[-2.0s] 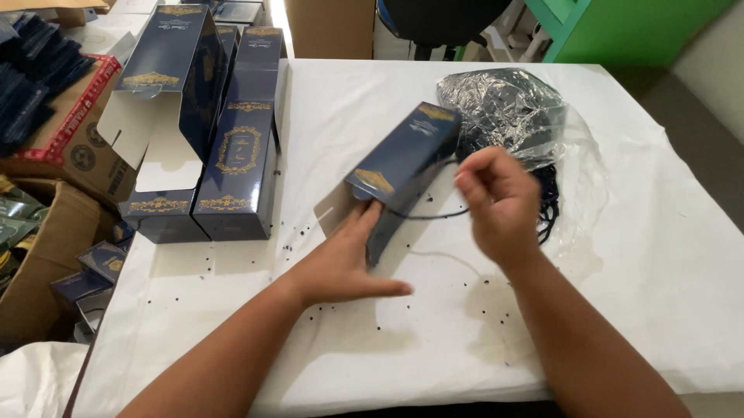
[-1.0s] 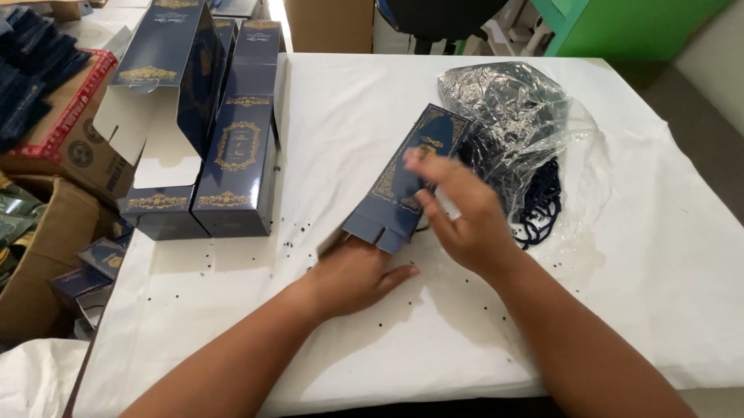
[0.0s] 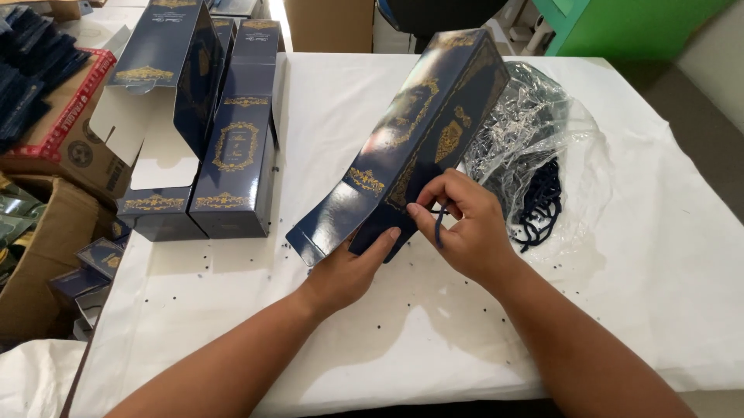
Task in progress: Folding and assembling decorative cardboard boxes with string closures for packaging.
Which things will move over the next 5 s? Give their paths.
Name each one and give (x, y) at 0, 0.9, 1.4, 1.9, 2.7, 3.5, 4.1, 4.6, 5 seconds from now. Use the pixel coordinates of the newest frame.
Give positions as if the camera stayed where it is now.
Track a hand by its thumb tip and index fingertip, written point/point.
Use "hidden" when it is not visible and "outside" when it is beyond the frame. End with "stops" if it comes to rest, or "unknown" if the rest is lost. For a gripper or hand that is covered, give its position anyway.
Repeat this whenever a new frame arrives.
navy gift box with gold ornament: (421, 137) (425, 128) (424, 141) (446, 119) (456, 133) (417, 116) (408, 147) stops
dark navy cord: (439, 223) (435, 228) (471, 213) (444, 227) (463, 213) (432, 215) (410, 226) stops
left hand: (400, 205)/(393, 210) (389, 231)/(395, 212) (376, 207)/(383, 211) (368, 232)/(389, 215) (354, 225)/(367, 205) (374, 223)/(367, 193) (381, 201)/(371, 199) (392, 219)/(380, 235) (399, 208)/(380, 221)
right hand: (412, 203)/(422, 204) (411, 208)/(421, 210) (451, 190)/(432, 220) (414, 209)/(425, 208) (469, 214)/(446, 208) (431, 227)/(439, 189) (413, 205)/(400, 194) (412, 205)/(409, 199) (411, 205)/(408, 200)

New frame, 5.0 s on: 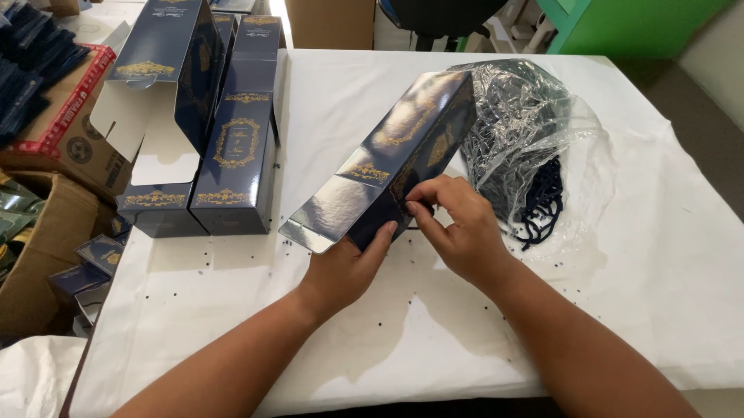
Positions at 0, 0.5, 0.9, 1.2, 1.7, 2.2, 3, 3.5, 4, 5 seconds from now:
navy gift box with gold ornament: (409, 145) (393, 158) (396, 159) (394, 160) (401, 163) (404, 162) (398, 164) (406, 166) (406, 166) (397, 161)
dark navy cord: (414, 224) (413, 229) (401, 220) (400, 222) (396, 212) (401, 212) (398, 218) (397, 219) (406, 227) (403, 220)
left hand: (400, 205)/(381, 218) (407, 249)/(389, 214) (366, 208)/(364, 197) (364, 209)/(364, 195) (358, 213)/(366, 205) (357, 222)/(368, 225) (370, 229)/(376, 221) (367, 228)/(379, 211) (372, 239)/(387, 220) (346, 243)/(355, 229)
right hand: (412, 202)/(409, 197) (407, 201)/(411, 202) (402, 203)/(405, 204) (399, 205)/(401, 206) (397, 210)/(397, 210) (398, 212)/(398, 207) (401, 214)/(400, 212) (400, 215)/(400, 217) (402, 214)/(405, 211) (400, 206)/(399, 203)

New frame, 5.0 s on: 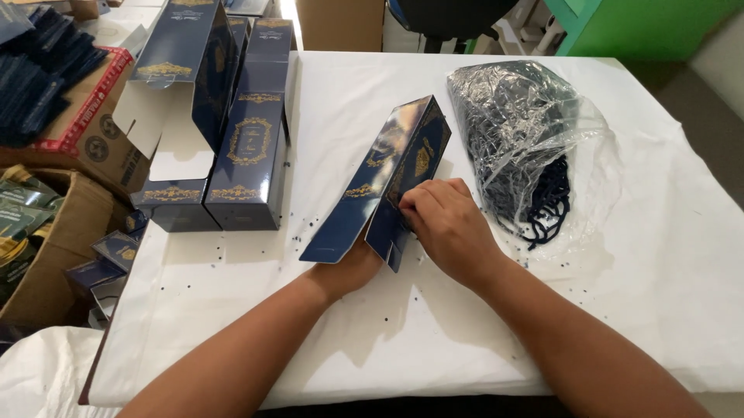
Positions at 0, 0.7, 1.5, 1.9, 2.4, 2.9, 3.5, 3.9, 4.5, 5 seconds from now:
dark navy cord: (406, 221) (404, 217) (406, 221) (403, 230) (409, 234) (414, 235) (407, 231) (407, 220) (396, 225) (391, 219)
left hand: (350, 243)/(359, 229) (353, 244)/(361, 232) (355, 244)/(362, 235) (356, 243)/(363, 235) (355, 240)/(364, 237) (354, 239)/(363, 238) (353, 236)/(363, 240) (377, 211)/(392, 221) (381, 207)/(399, 223) (383, 194)/(398, 226)
right hand: (403, 206)/(402, 204) (404, 208)/(406, 209) (405, 214)/(405, 213) (405, 214)/(405, 215) (407, 209)/(408, 215) (404, 219)/(410, 221) (406, 209)/(406, 214) (397, 237)/(404, 212) (386, 232)/(391, 220) (393, 224)/(398, 223)

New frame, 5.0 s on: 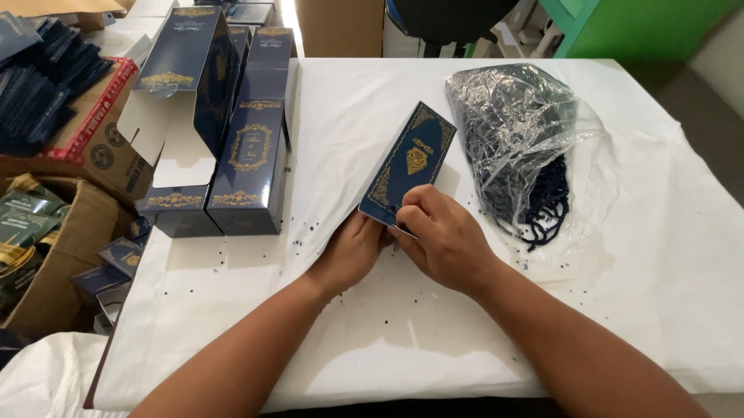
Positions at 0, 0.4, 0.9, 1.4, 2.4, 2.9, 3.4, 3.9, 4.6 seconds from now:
navy gift box with gold ornament: (407, 166) (396, 169) (395, 160) (397, 164) (407, 165) (426, 151) (422, 152) (424, 158) (404, 167)
dark navy cord: (395, 221) (395, 233) (399, 218) (402, 217) (407, 215) (410, 212) (406, 199) (400, 209) (408, 195)
left hand: (387, 197)/(402, 228) (387, 203)/(380, 231) (399, 194)/(385, 232) (400, 203)/(393, 239) (393, 199)/(400, 206) (388, 251)/(378, 269) (402, 236)/(390, 234) (406, 229)/(391, 210) (382, 212)/(398, 223)
right hand: (397, 226)/(402, 225) (390, 236)/(395, 232) (402, 233)/(404, 238) (394, 234)/(405, 239) (401, 225)/(409, 227) (449, 171)/(455, 177) (434, 180)/(452, 164) (432, 187)/(433, 174) (412, 200)/(415, 187)

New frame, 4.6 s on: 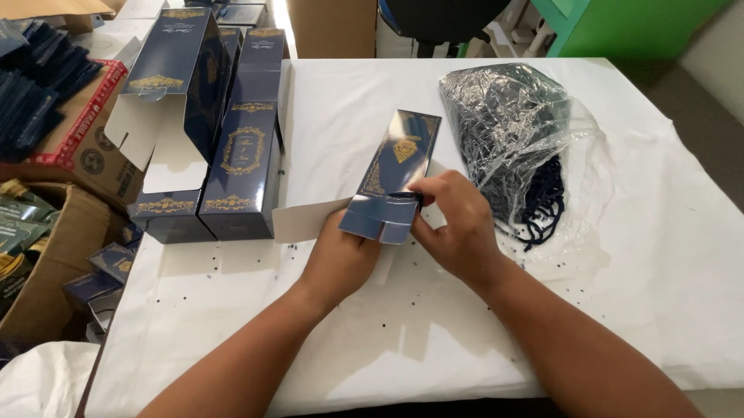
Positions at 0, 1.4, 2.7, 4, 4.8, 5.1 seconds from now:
navy gift box with gold ornament: (398, 168) (385, 151) (404, 159) (418, 158) stops
dark navy cord: (402, 196) (379, 208) (388, 203) (409, 176) (401, 204) (400, 202)
left hand: (376, 214)/(392, 224) (376, 190)/(374, 175) (368, 190)/(357, 193) (394, 210)/(395, 211) (400, 214)/(391, 211) (401, 210)/(398, 199)
right hand: (406, 201)/(409, 188) (374, 241)/(363, 227) (378, 238)/(368, 232) (408, 197)/(402, 196) (398, 208)/(406, 208) (402, 205)/(407, 207)

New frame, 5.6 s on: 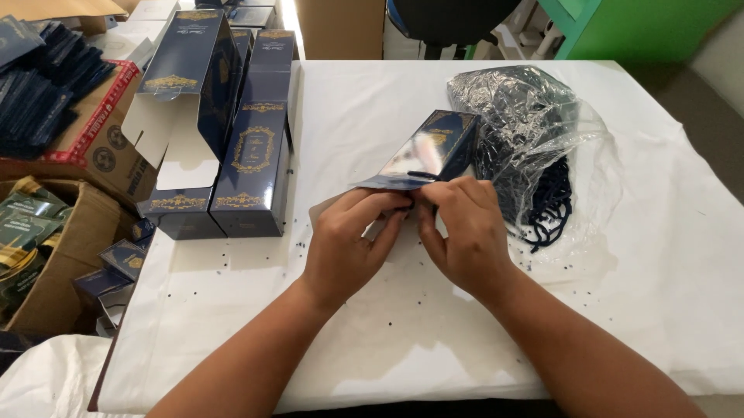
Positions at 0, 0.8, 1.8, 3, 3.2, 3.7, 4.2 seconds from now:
left hand: (403, 208)/(407, 197) (403, 212)/(401, 207) (402, 209)/(398, 210) (403, 210)/(402, 204) (402, 207)/(401, 202) (413, 211)/(410, 210) (414, 213)/(410, 216)
right hand: (420, 203)/(415, 197) (413, 205)/(411, 199) (422, 200)/(431, 208) (420, 209)/(422, 206) stops

